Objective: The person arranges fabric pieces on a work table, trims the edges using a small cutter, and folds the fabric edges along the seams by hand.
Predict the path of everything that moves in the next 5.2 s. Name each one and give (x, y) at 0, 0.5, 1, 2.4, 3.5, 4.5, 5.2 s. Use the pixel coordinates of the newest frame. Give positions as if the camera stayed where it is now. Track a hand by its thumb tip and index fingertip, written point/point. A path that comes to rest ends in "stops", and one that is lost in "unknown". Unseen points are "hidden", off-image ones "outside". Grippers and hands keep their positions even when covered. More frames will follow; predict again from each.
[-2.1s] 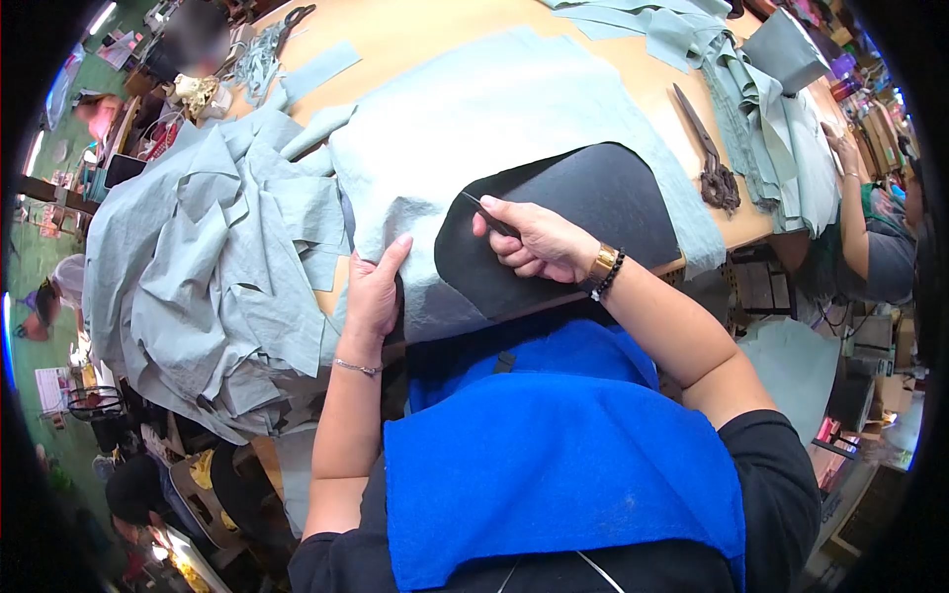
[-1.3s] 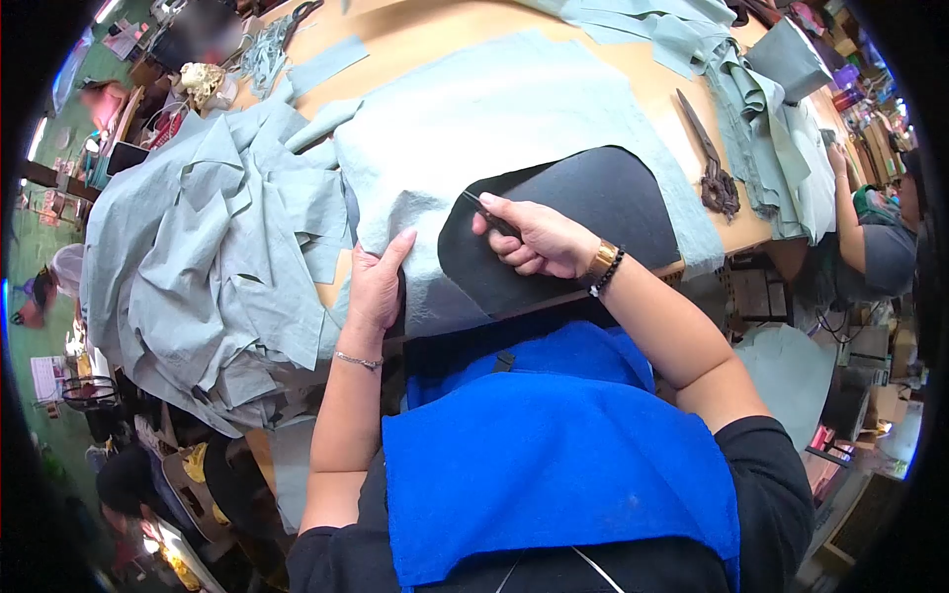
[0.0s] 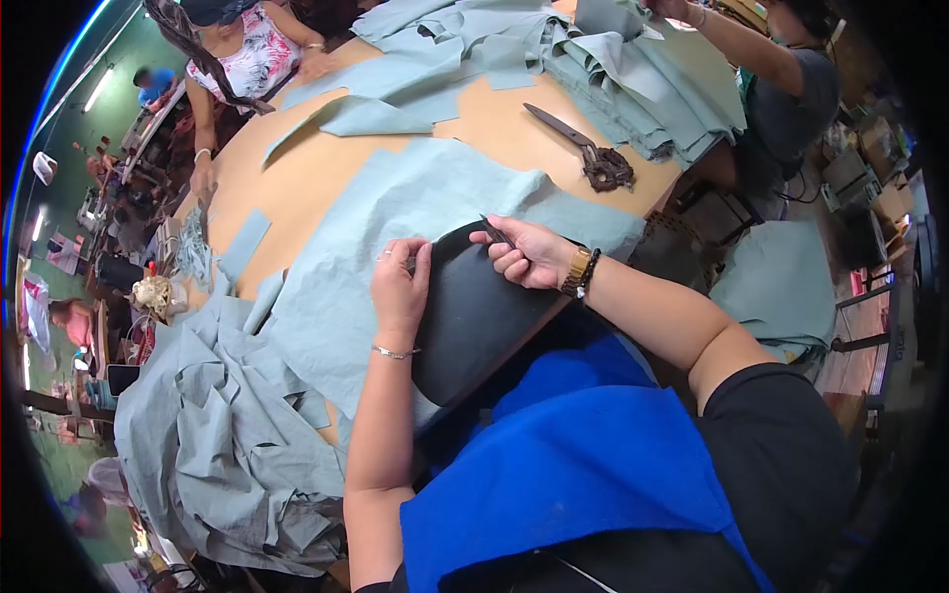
small black thread snips: (494, 231) (491, 234) (493, 243) (546, 145) stops
pale green fabric panel: (383, 219) (398, 221) (404, 204) (357, 239) (382, 257) (386, 304) (386, 304)
left hand: (428, 246)/(423, 248) (428, 247)/(424, 248) (425, 252)/(420, 244) (459, 279)/(430, 237) (373, 289)/(341, 248) unknown
right hand: (491, 217)/(477, 238) (490, 216)/(477, 236) (488, 224)/(477, 247) (429, 205)/(428, 200) (493, 238)/(482, 201) (527, 403)/(510, 398) (528, 394)/(528, 389)

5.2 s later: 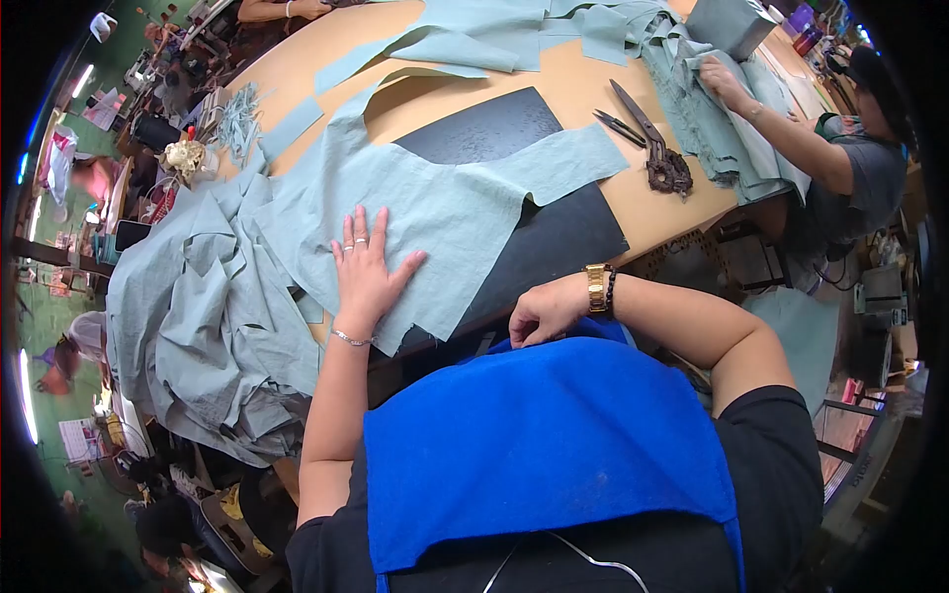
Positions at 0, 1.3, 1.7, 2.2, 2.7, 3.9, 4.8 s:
pale green fabric panel: (415, 222) (415, 222) (415, 222) (415, 222) (429, 254) (468, 255) (442, 255)
right hand: (522, 354)/(522, 349) (556, 359)/(539, 349) (560, 354)/(558, 352) (561, 338)/(566, 329) (530, 181)/(524, 165) (541, 182)/(525, 177) (512, 200)/(491, 181)

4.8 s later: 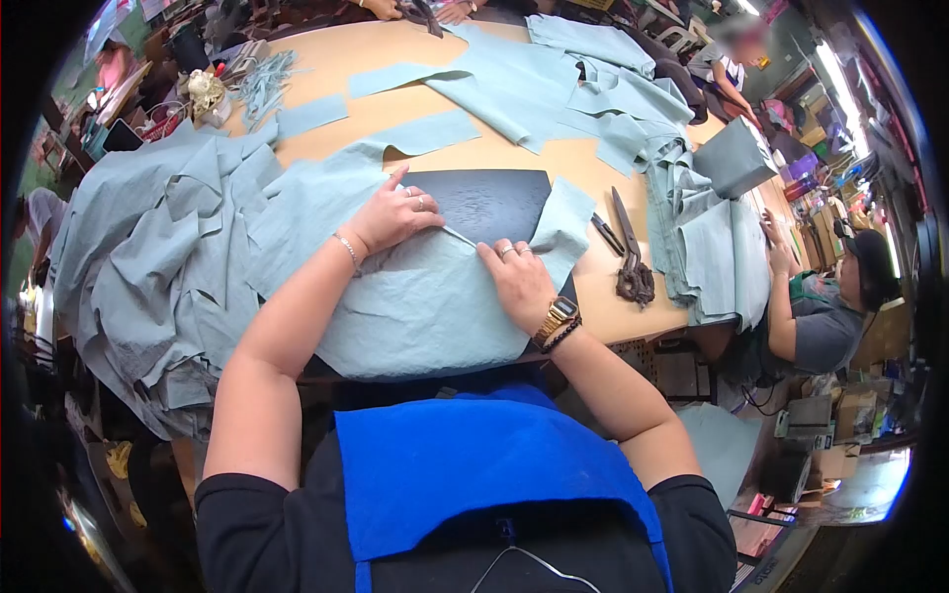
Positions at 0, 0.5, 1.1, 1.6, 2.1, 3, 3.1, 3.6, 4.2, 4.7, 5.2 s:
pale green fabric panel: (415, 296) (414, 296) (435, 295) (449, 291) (493, 306) (485, 313) (478, 318) (474, 328) (470, 324) (459, 317) (439, 318)
left hand: (425, 221)/(437, 223) (428, 218)/(438, 220) (407, 282)/(392, 228) (401, 312)/(409, 245) (462, 309)/(450, 253) (427, 255)/(432, 247) (428, 254)/(432, 245) (390, 278)/(395, 271) (348, 282)/(360, 278) (325, 276)/(339, 273) (342, 323)/(307, 299)
right hand: (498, 269)/(486, 246) (489, 254)/(466, 233) (553, 207)/(560, 205) (542, 237)/(536, 231) (490, 232)/(479, 209) (467, 245)/(477, 209) (448, 264)/(454, 227) (424, 304)/(430, 250) (395, 330)/(391, 273) (382, 344)/(373, 275) (403, 332)/(399, 264)

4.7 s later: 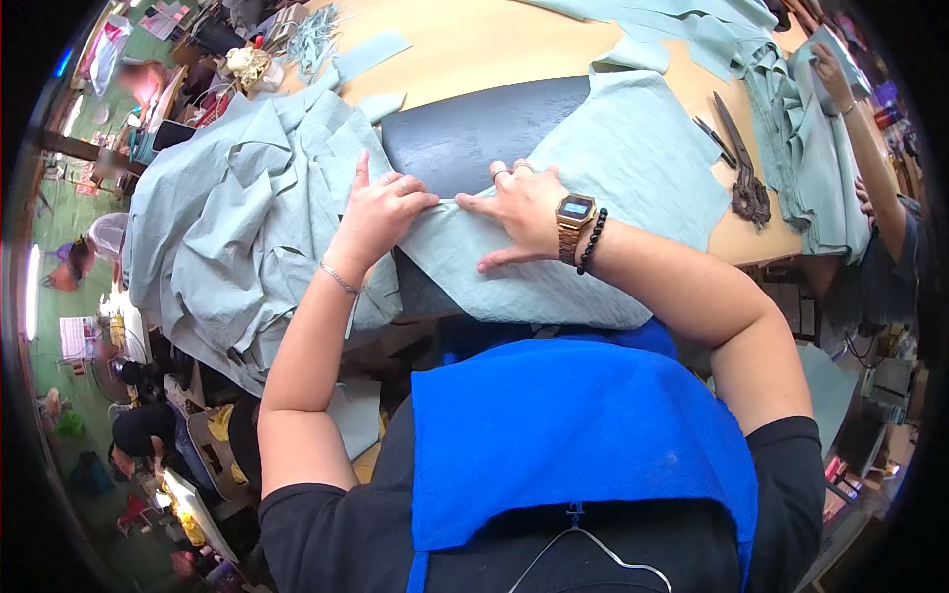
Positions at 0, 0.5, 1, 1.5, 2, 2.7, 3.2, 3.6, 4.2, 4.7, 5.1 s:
pale green fabric panel: (571, 237) (551, 239) (359, 329) (236, 527) (295, 462) (295, 462) (295, 462) hidden hidden hidden hidden
pale green fabric panel: hidden hidden hidden hidden hidden (189, 220) (408, 154) (505, 151) (494, 136) (472, 124) (509, 136)
left hand: (416, 208)/(431, 203) (439, 255)/(398, 234) (250, 350)/(274, 339) (215, 552)/(217, 555) (313, 406)/(312, 404) (226, 150)/(223, 137) (515, 225)/(511, 176) (358, 151)/(331, 123) (302, 106)/(297, 110) (228, 120)/(230, 125) (387, 175)/(365, 173)
right hand: (486, 273)/(469, 200) (509, 258)/(496, 183) (516, 163)/(510, 111) (547, 164)/(540, 129) (547, 173)/(542, 138) (546, 169)/(547, 144) (572, 142)/(570, 146) (679, 106)/(662, 96) (670, 99)/(658, 92) (660, 96)/(647, 92) (655, 93)/(702, 90)

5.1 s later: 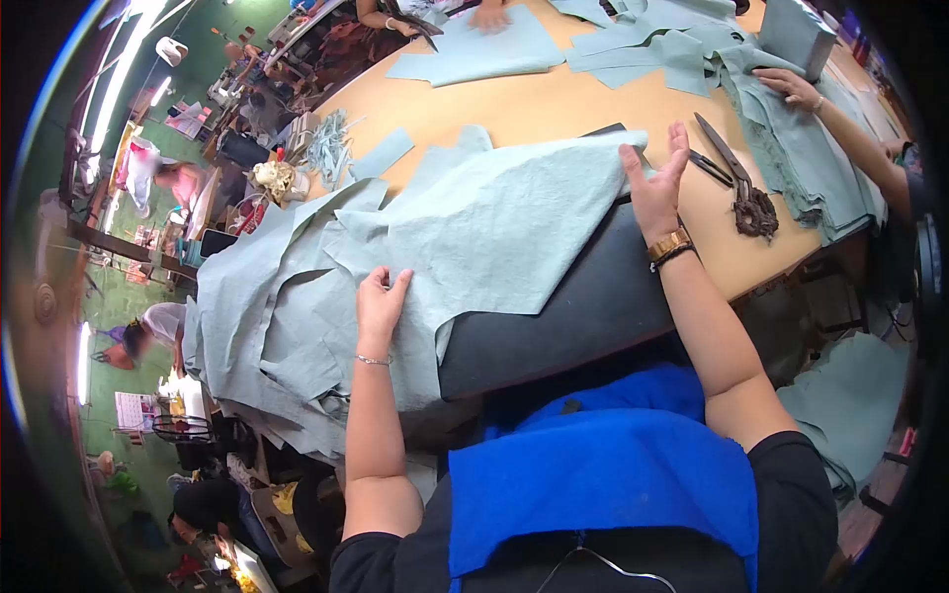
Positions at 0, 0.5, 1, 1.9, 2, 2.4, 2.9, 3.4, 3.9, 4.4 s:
pale green fabric panel: (504, 222) (578, 184) (606, 137) (544, 119) (563, 124) (524, 163) (508, 192) (537, 237) (542, 251) (560, 211)
pale green fabric panel: hidden (400, 241) (375, 264) (360, 263) (385, 258) (378, 261) (377, 283) (397, 281) (379, 282) (384, 280)
left hand: (410, 273)/(392, 273) (471, 232)/(461, 213) (360, 226)/(345, 230) (317, 228)/(294, 209) (390, 243)/(362, 218) (459, 216)/(446, 207) (390, 220)/(382, 222) (438, 300)/(426, 301) (461, 254)/(448, 229) (452, 234)/(451, 227)
right hand: (623, 145)/(669, 122) (620, 155)/(591, 159) (755, 88)/(701, 60) (680, 54)/(645, 46) (684, 69)/(651, 64) (535, 194)/(547, 129) (511, 188)/(516, 178) (526, 248)/(514, 217) (502, 219)/(489, 207) (499, 240)/(502, 221)

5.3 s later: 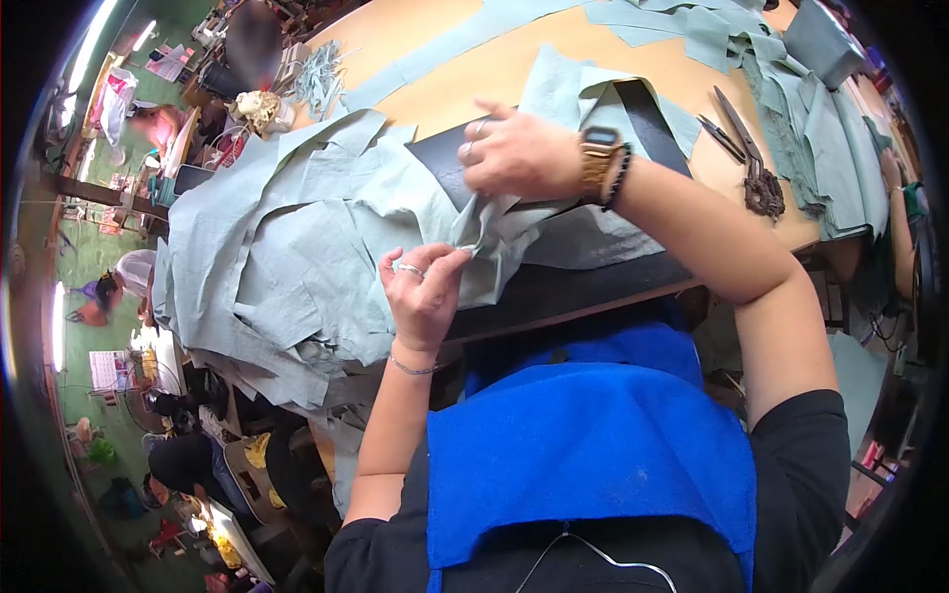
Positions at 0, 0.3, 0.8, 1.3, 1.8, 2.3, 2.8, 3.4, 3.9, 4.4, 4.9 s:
small black thread snips: (721, 138) (721, 138) (721, 138) (721, 138) (721, 138) (721, 138) (721, 138) (721, 138) (735, 154) (745, 184) (736, 175)
pale green fabric panel: (564, 200) (599, 125) (651, 76) (565, 202) (568, 205) (568, 201) (572, 197) (519, 105) (532, 106) (537, 116) (357, 225)
pale green fabric panel: (400, 237) (421, 249) (222, 233) (280, 287) (265, 310) (291, 205) (291, 205) (291, 205) (291, 205) (291, 205) hidden
left hand: (458, 261)/(465, 255) (376, 245)/(376, 231) (149, 220)/(130, 227) (439, 237)/(385, 199) (263, 306)/(264, 300) (442, 178)/(413, 142) (521, 210)/(503, 205) (437, 202)/(437, 206) (459, 212)/(466, 206) (440, 231)/(450, 235) (153, 287)/(144, 265)
right hand: (492, 182)/(489, 184) (598, 33)/(588, 29) (570, 105)/(550, 91) (616, 124)/(620, 92) (633, 130)/(629, 107) (637, 128)/(638, 106) (665, 106)/(669, 103) (675, 149)/(680, 130) (729, 160)/(731, 131) (736, 188)/(741, 167) (713, 184)/(717, 176)

